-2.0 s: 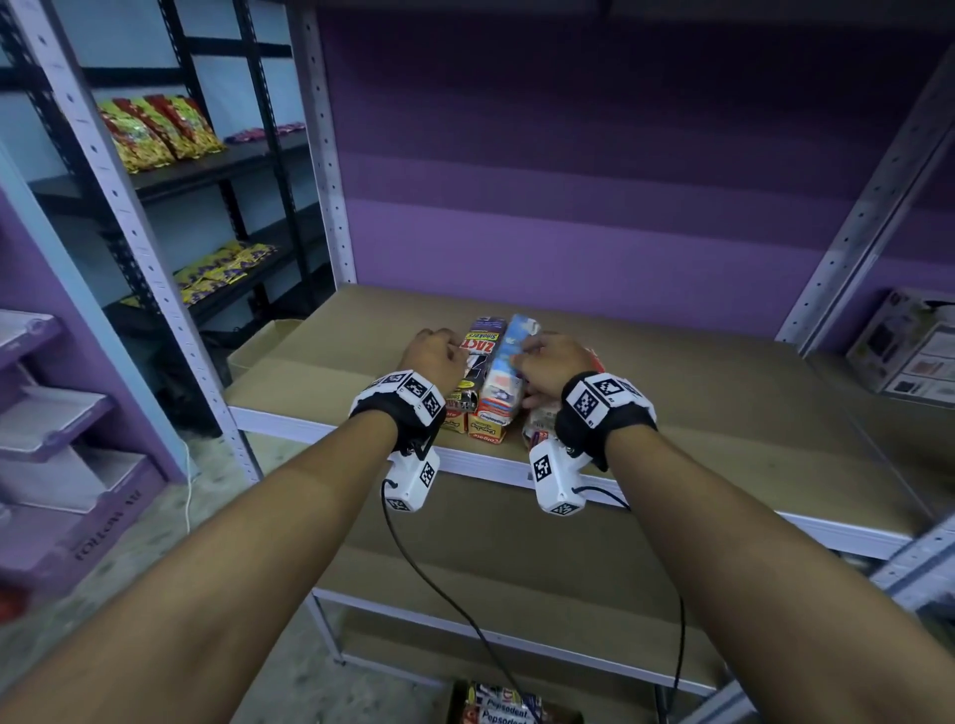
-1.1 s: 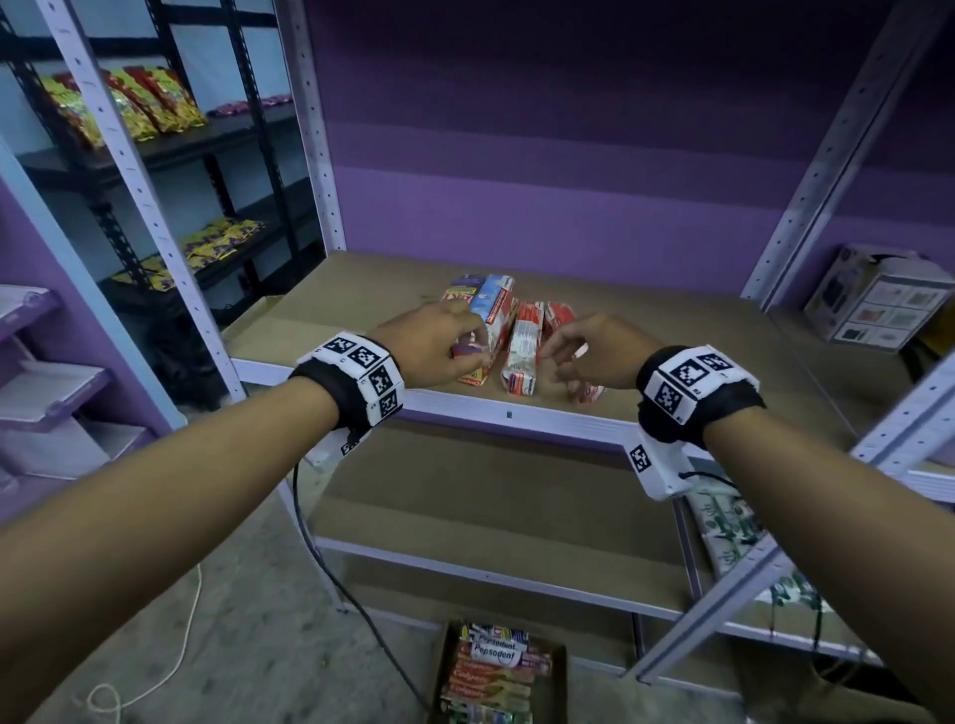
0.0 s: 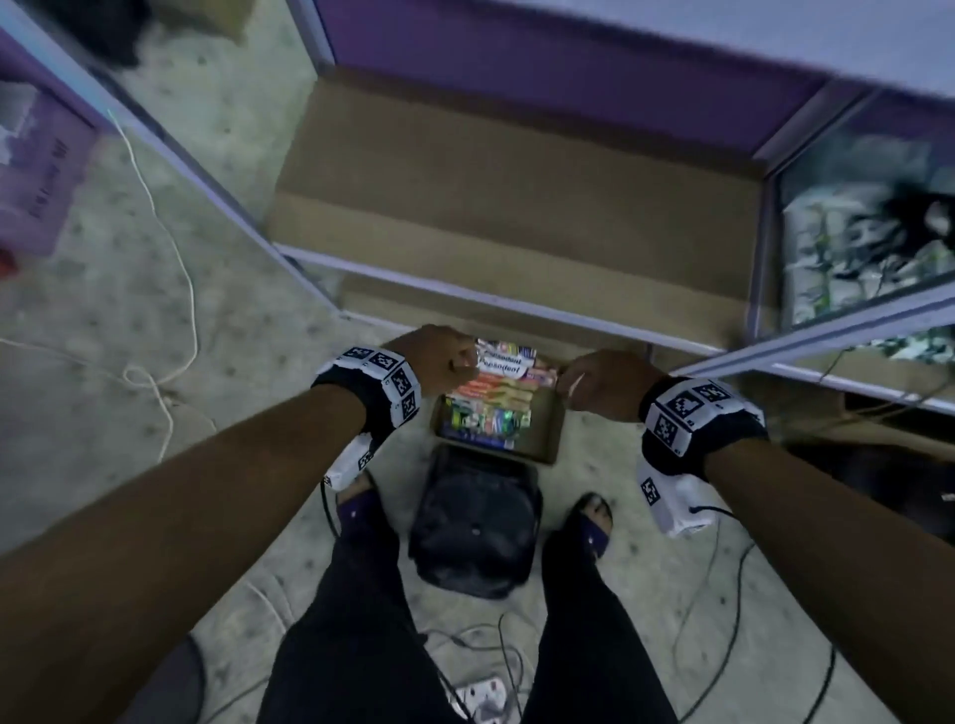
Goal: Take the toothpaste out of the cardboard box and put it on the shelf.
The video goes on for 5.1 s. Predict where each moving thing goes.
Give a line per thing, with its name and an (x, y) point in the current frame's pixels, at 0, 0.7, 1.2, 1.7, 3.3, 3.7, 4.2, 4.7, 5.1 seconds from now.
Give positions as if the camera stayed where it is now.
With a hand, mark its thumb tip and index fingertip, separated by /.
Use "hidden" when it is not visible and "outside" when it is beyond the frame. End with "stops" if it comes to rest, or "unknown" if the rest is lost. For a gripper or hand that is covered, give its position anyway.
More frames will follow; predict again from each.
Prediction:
white Pepsodent toothpaste pack: (510, 366) (510, 366) (510, 366) (505, 376) (483, 414) (482, 411) (481, 410) (480, 410) (481, 398)
red and cream Colgate toothpaste pack: (491, 399) (491, 399) (491, 399) (494, 397) (508, 419) (508, 419) (507, 416) (506, 418) (517, 407)
left hand: (476, 368)/(472, 366) (473, 375)/(467, 354) (481, 376)/(484, 348) (485, 371)/(489, 354) (466, 443)/(463, 445) (464, 438)/(461, 444) (483, 418)/(467, 415) (485, 424)/(474, 415) (480, 415)/(474, 398)
right hand: (566, 399)/(560, 393) (525, 410)/(526, 389) (516, 411)/(520, 387) (520, 409)/(519, 393) (508, 448)/(506, 452) (522, 446)/(523, 449) (497, 416)/(515, 433) (492, 421)/(507, 434) (504, 417)/(519, 409)

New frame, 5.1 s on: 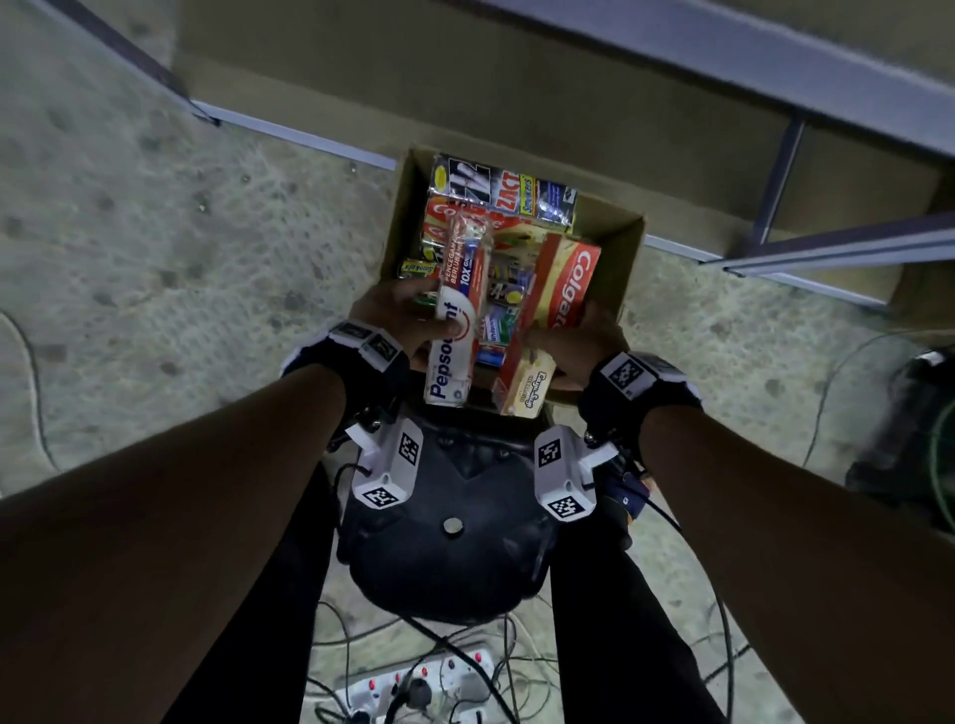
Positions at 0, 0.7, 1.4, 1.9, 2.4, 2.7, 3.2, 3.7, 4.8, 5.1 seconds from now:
white Pepsodent toothpaste pack: (458, 309) (428, 373) hidden hidden hidden hidden hidden hidden hidden hidden
red and cream Colgate toothpaste pack: (546, 325) (696, 444) hidden hidden hidden hidden hidden hidden hidden hidden
left hand: (460, 327)/(449, 291) (416, 470)/(398, 305) unknown
right hand: (509, 334)/(539, 314) (635, 511)/(682, 399) unknown

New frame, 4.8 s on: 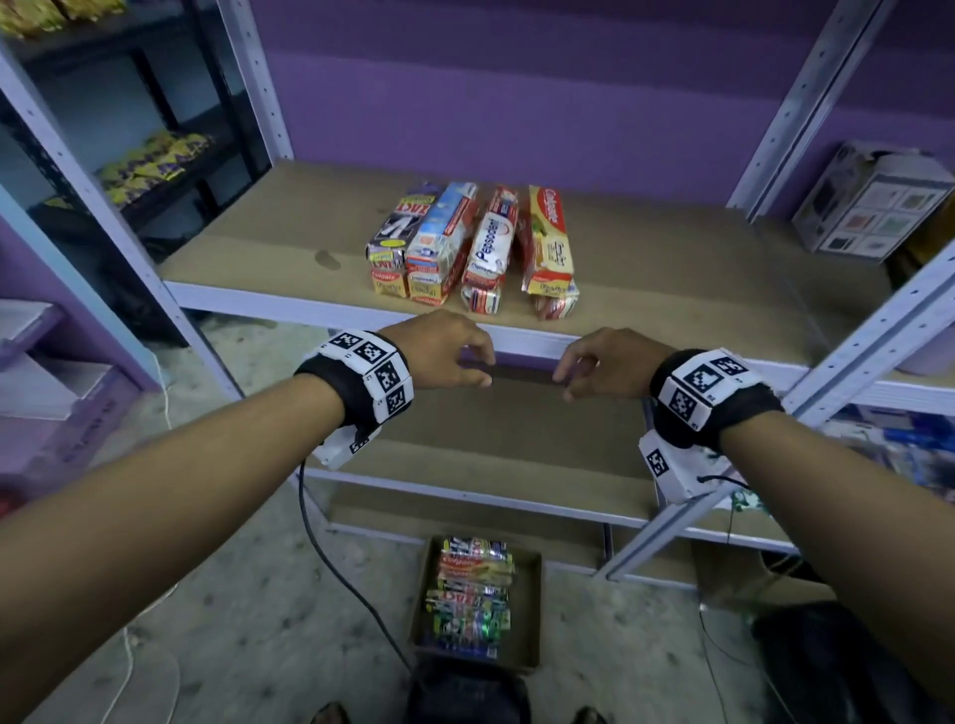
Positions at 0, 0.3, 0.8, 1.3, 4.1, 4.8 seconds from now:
red and cream Colgate toothpaste pack: (476, 567) (476, 567) (476, 567) (476, 567) (456, 605) (456, 606)
dark Zact Smokers toothpaste box: hidden hidden (467, 585) (467, 585) (490, 609) (488, 612)
left hand: (491, 378)/(490, 363) (468, 461)/(469, 453) (447, 560)/(448, 565) (445, 576)/(443, 567) (455, 634)/(453, 627) (454, 625)/(445, 622)
right hand: (564, 395)/(559, 383) (546, 481)/(542, 474) (523, 570)/(523, 575) (494, 603)/(496, 595) (495, 644)/(498, 650) (482, 630)/(491, 640)

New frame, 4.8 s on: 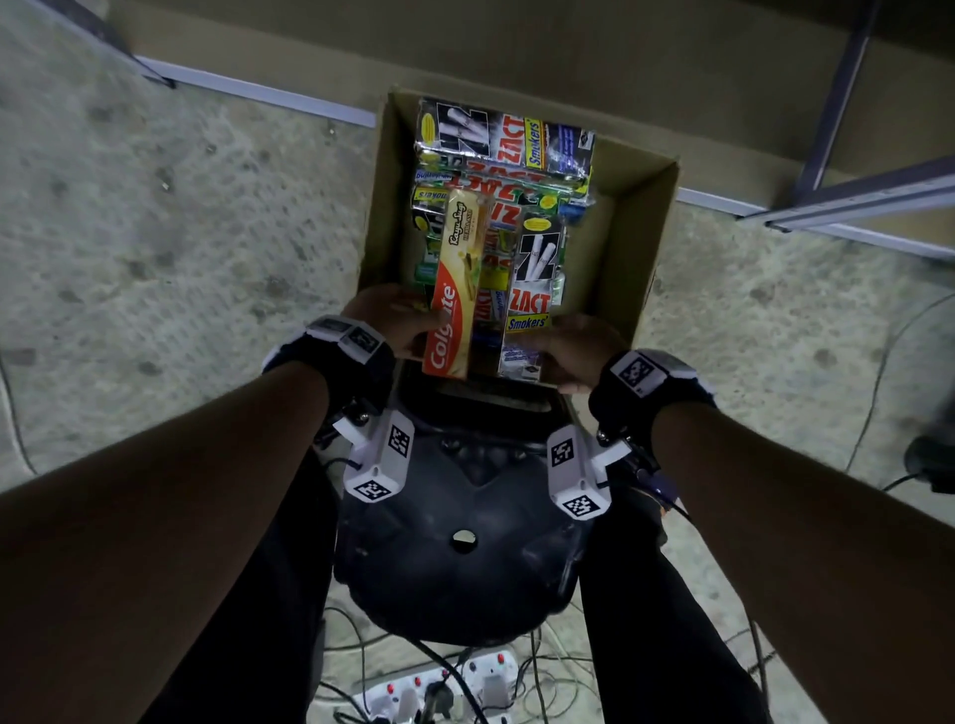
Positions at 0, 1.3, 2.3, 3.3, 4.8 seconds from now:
red and cream Colgate toothpaste pack: (454, 284) (410, 330) hidden hidden hidden
dark Zact Smokers toothpaste box: (530, 305) (622, 330) hidden hidden hidden
left hand: (449, 317)/(432, 305) (425, 384)/(411, 322) unknown
right hand: (512, 333)/(528, 348) (546, 376)/(609, 316) unknown

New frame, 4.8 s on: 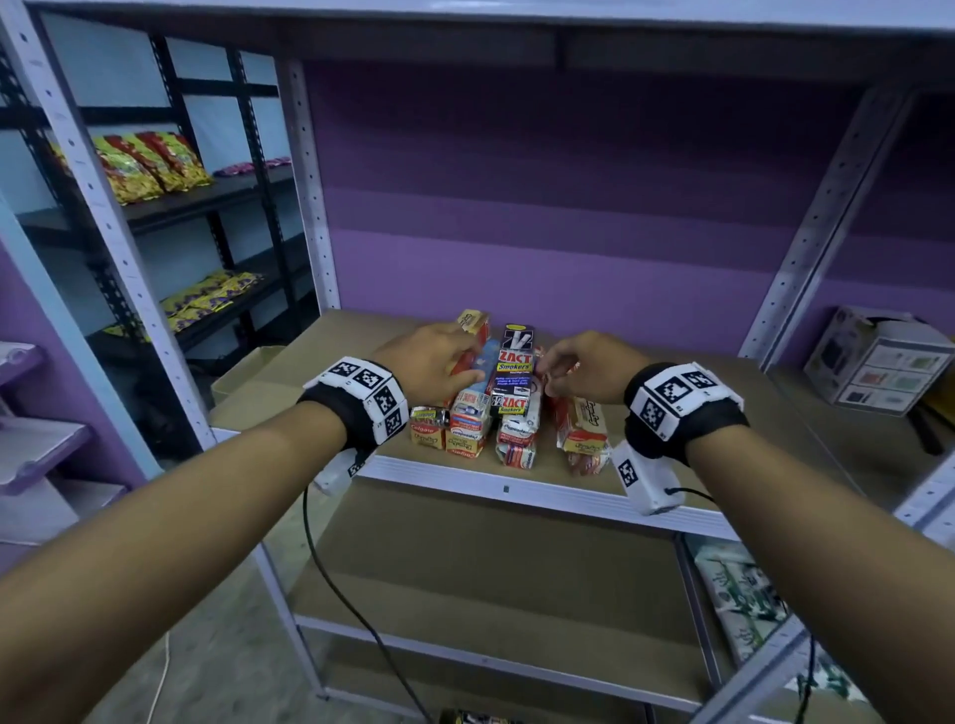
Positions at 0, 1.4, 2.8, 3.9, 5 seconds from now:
left hand: (480, 373)/(478, 354) (475, 723)/outside outside/(467, 716) outside outside
right hand: (546, 389)/(542, 377) outside outside outside outside

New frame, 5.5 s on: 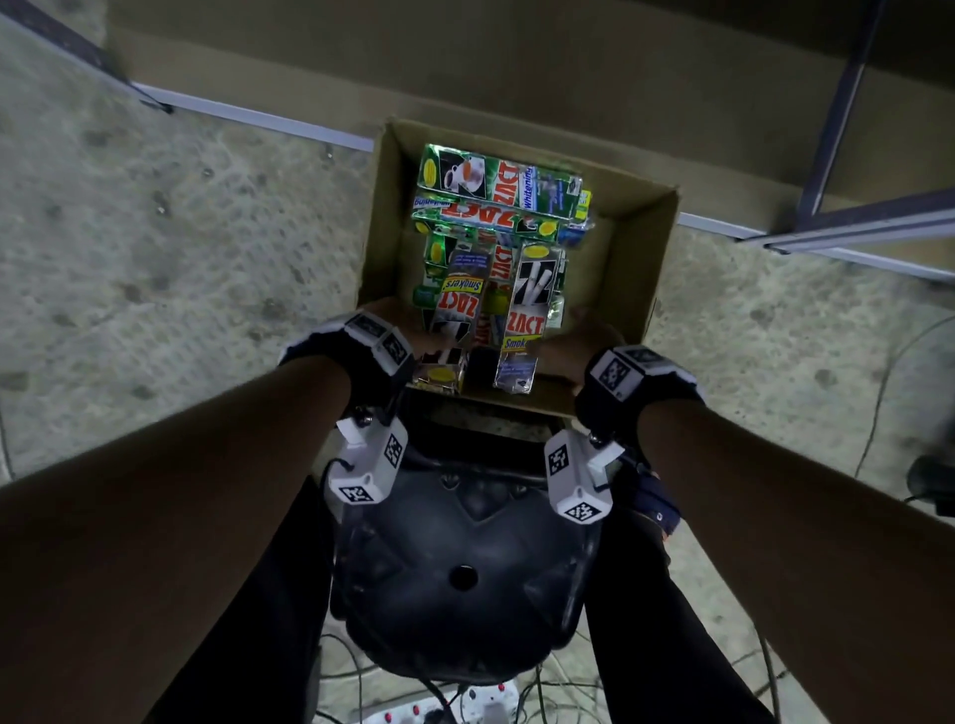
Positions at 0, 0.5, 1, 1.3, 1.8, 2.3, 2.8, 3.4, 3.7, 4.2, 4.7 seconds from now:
dark Zact Smokers toothpaste box: (459, 308) (460, 301) (450, 302) (455, 325) (435, 479) hidden hidden hidden hidden hidden hidden
dark Zact Smokers toothpaste box: (527, 319) (531, 316) (548, 318) (573, 344) (716, 528) hidden hidden hidden hidden hidden hidden
right hand: (523, 344)/(575, 305) (499, 313)/(534, 318) (508, 319)/(550, 303) (531, 351)/(569, 339) (644, 568)/(704, 510) unknown

